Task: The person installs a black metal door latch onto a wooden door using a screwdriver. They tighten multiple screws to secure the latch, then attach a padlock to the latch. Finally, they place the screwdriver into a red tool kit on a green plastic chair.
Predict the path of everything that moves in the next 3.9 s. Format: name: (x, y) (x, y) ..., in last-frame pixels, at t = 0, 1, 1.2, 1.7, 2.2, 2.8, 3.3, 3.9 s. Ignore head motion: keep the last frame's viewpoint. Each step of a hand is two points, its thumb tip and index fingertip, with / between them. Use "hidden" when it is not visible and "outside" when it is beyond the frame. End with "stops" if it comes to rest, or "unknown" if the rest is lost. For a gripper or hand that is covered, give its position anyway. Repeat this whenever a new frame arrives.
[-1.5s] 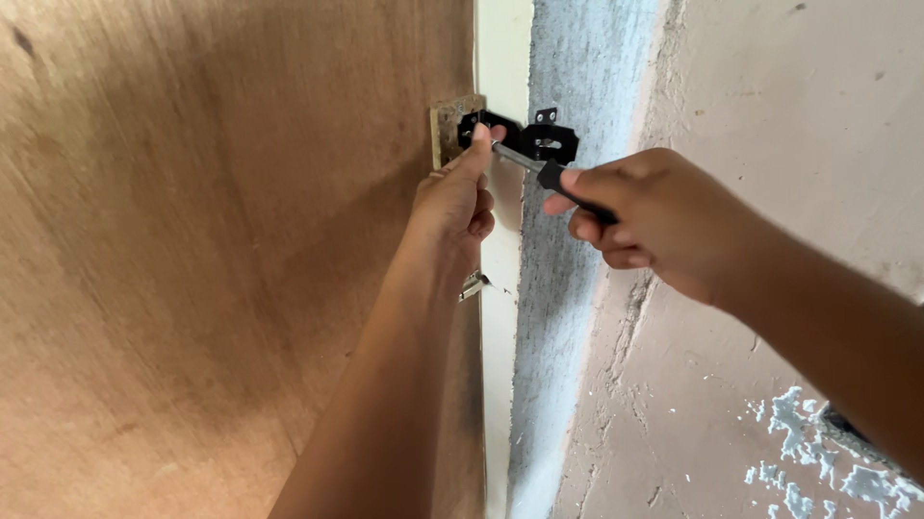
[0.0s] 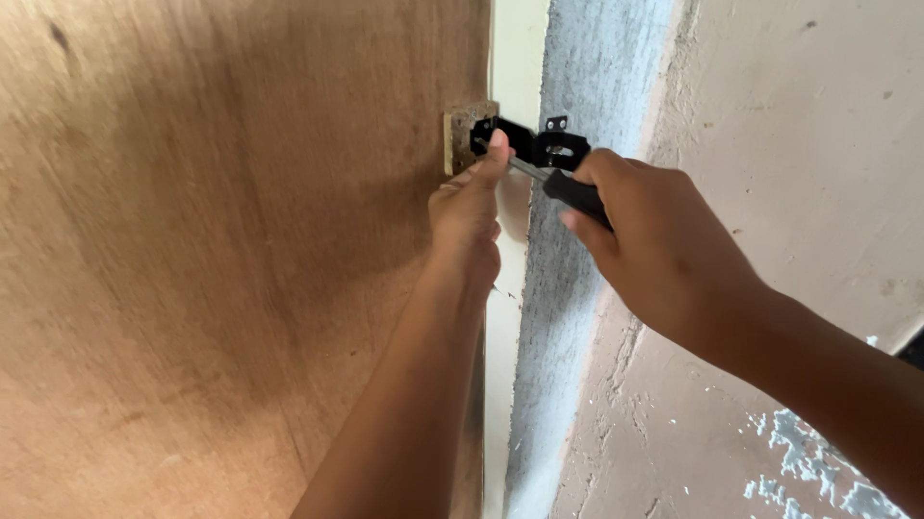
black-handled screwdriver: (554, 182) (561, 163) (564, 158) (568, 164) (566, 163) (554, 157) (543, 155) (538, 155)
left hand: (504, 135)/(510, 162) (508, 127)/(517, 157) (515, 122)/(517, 153) (516, 123)/(528, 145) (519, 120)/(537, 141) (512, 125)/(541, 145) (499, 123)/(537, 140) (498, 122)/(524, 147)
right hand: (567, 225)/(588, 207) (591, 182)/(621, 169) (561, 191)/(588, 156) (598, 189)/(627, 183) (603, 184)/(625, 191) (604, 156)/(597, 207) (588, 147)/(583, 218) (584, 147)/(549, 177)

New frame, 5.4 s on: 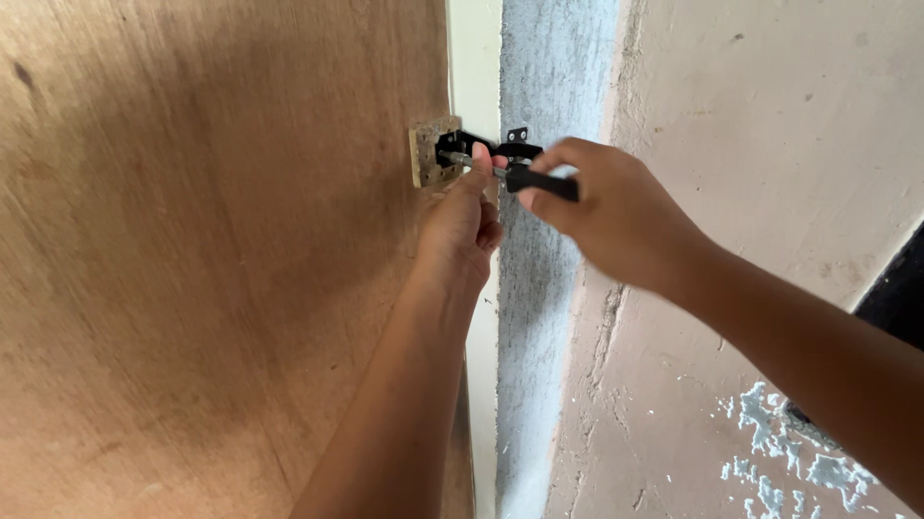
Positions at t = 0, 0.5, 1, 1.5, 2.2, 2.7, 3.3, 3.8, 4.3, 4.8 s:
black-handled screwdriver: (514, 177) (515, 170) (502, 177) (598, 187) (690, 210) (673, 245) (711, 200) (652, 248) (637, 254) (631, 256)
small metal screw: hidden hidden hidden hidden (597, 310) hidden hidden (520, 170) (505, 178) (509, 182)
left hand: (483, 145)/(499, 169) (482, 135)/(493, 172) (476, 134)/(477, 174) (497, 255)/(532, 245) (546, 267)/(592, 257) (581, 243)/(624, 262) (536, 218)/(552, 237) (504, 169)/(511, 188) (495, 178)/(512, 194) (499, 178)/(520, 196)
right hand: (534, 192)/(540, 197) (534, 160)/(510, 193) (517, 184)/(519, 220) (603, 212)/(617, 246) (642, 311)/(682, 302) (653, 319)/(675, 306) (692, 234)/(694, 270) (649, 274)/(681, 292) (632, 278)/(666, 299) (637, 259)/(650, 310)

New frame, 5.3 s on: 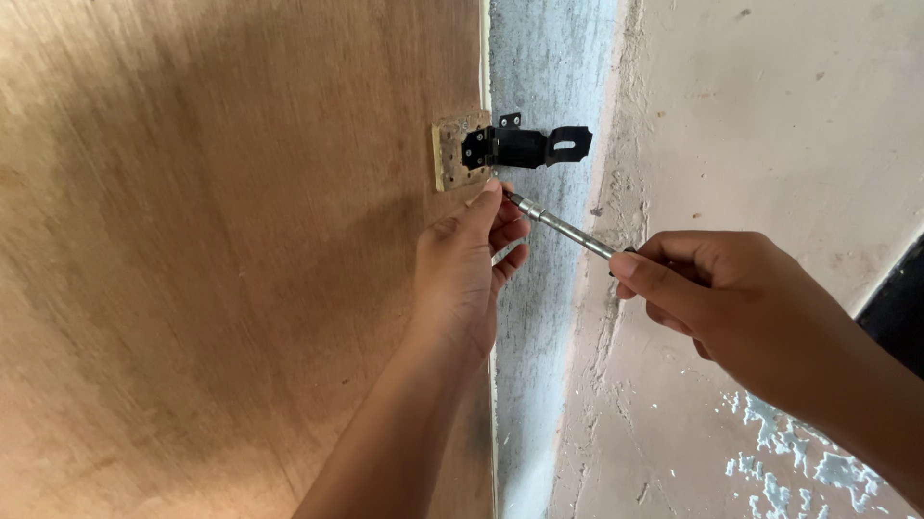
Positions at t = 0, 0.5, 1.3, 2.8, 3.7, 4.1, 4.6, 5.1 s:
black-handled screwdriver: (611, 255) (580, 241) (549, 213) (539, 186) (529, 197) (532, 185) (515, 186) (513, 182)
small metal screw: (500, 187) (484, 181) (472, 173) (467, 168) (460, 164) hidden hidden hidden
left hand: (491, 189)/(511, 201) (482, 187)/(495, 185) (464, 172)/(480, 171) (461, 163)/(469, 162) (452, 161)/(457, 166) (459, 156)/(466, 179) (469, 150)/(476, 166) (484, 147)/(506, 169)
right hand: (612, 261)/(637, 314) (576, 260)/(619, 299) (547, 230)/(589, 259) (538, 208)/(592, 238) (524, 227)/(547, 233) (536, 203)/(565, 236) (528, 218)/(554, 224) (523, 202)/(557, 233)

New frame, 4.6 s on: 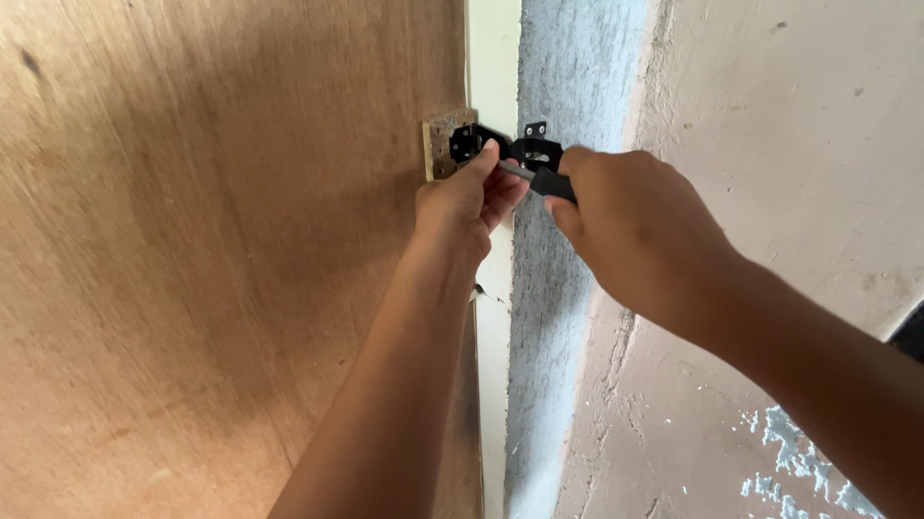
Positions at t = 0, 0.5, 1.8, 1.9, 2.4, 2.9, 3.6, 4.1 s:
left hand: (492, 144)/(499, 160) (508, 140)/(530, 163) (505, 149)/(525, 168) (503, 150)/(518, 172) (504, 150)/(521, 173) (504, 153)/(522, 170) (495, 150)/(511, 165) (490, 146)/(502, 155)
right hand: (551, 211)/(579, 217) (546, 195)/(581, 227) (540, 195)/(544, 233) (553, 219)/(571, 235) (545, 216)/(575, 230) (547, 178)/(555, 219) (564, 204)/(587, 205) (567, 153)/(556, 196)

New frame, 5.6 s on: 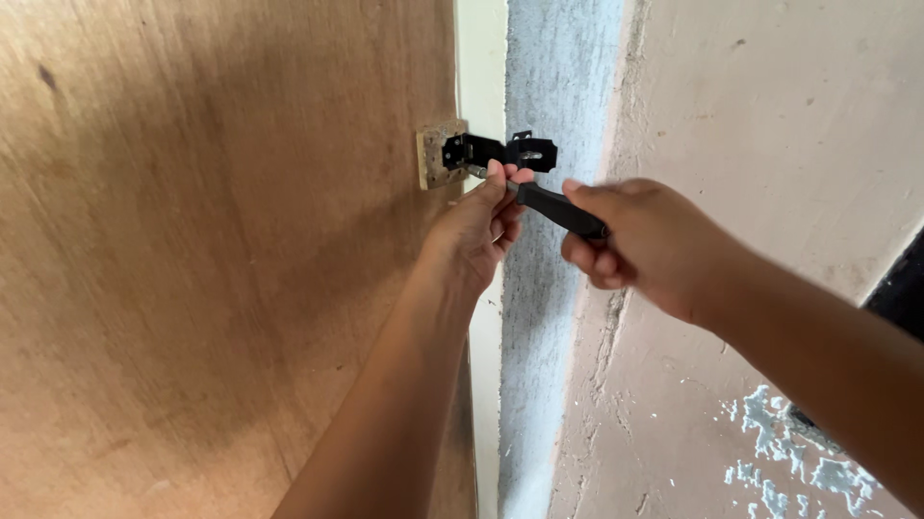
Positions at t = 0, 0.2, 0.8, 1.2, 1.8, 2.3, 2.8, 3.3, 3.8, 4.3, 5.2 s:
left hand: (501, 155)/(518, 171) (498, 160)/(513, 185) (502, 155)/(521, 174) (499, 146)/(513, 182) (493, 148)/(506, 182) (505, 163)/(511, 196) (502, 162)/(521, 190) (495, 155)/(513, 177) (497, 164)/(519, 182) (505, 162)/(500, 187) (498, 158)/(498, 188)
right hand: (568, 185)/(563, 232) (549, 233)/(571, 211) (567, 224)/(585, 220) (574, 177)/(529, 212) (552, 172)/(528, 201) (546, 223)/(569, 251) (551, 224)/(567, 243) (551, 188)/(532, 222) (542, 183)/(517, 216) (567, 183)/(532, 221) (562, 191)/(528, 190)

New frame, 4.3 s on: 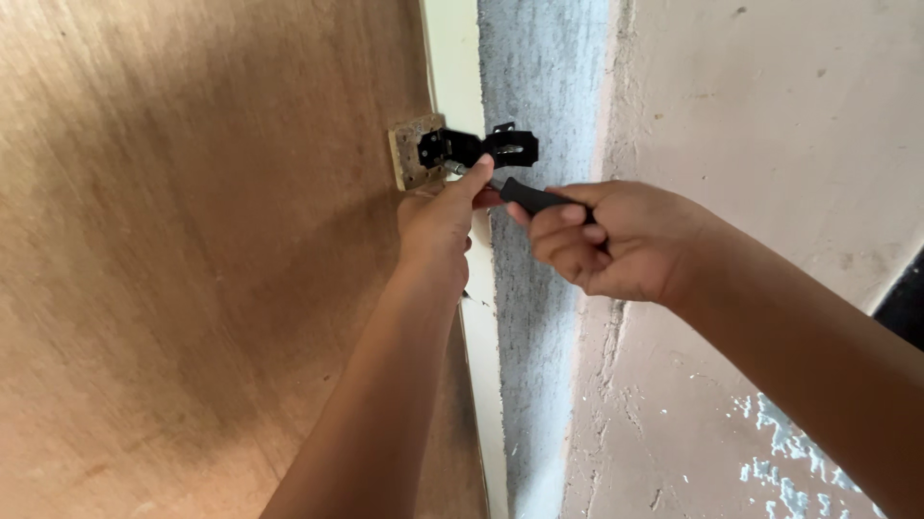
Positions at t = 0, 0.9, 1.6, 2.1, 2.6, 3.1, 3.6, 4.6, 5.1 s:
black-handled screwdriver: (508, 189) (502, 193) (508, 193) (502, 199) (607, 142) (577, 139) (551, 140) (529, 144) (535, 145)
black metal hasp latch: (478, 148) (478, 148) (478, 148) (478, 148) (511, 176) (536, 179) (524, 169) (494, 176) (487, 174)
brown wooden door: (199, 271) (199, 271) (199, 271) (199, 271) (243, 281) (288, 306) stops
left hand: (485, 162)/(481, 187) (478, 159)/(480, 189) (488, 159)/(484, 187) (478, 164)/(477, 192) (528, 177)/(493, 216) (524, 169)/(492, 189) (498, 168)/(481, 185) (480, 178)/(463, 186) (475, 173)/(456, 179)
right hand: (546, 181)/(513, 221) (543, 189)/(507, 190) (523, 194)/(510, 227) (527, 191)/(511, 226) (573, 177)/(591, 187) (544, 166)/(560, 174) (530, 162)/(540, 170) (505, 166)/(532, 156) (502, 163)/(540, 151)

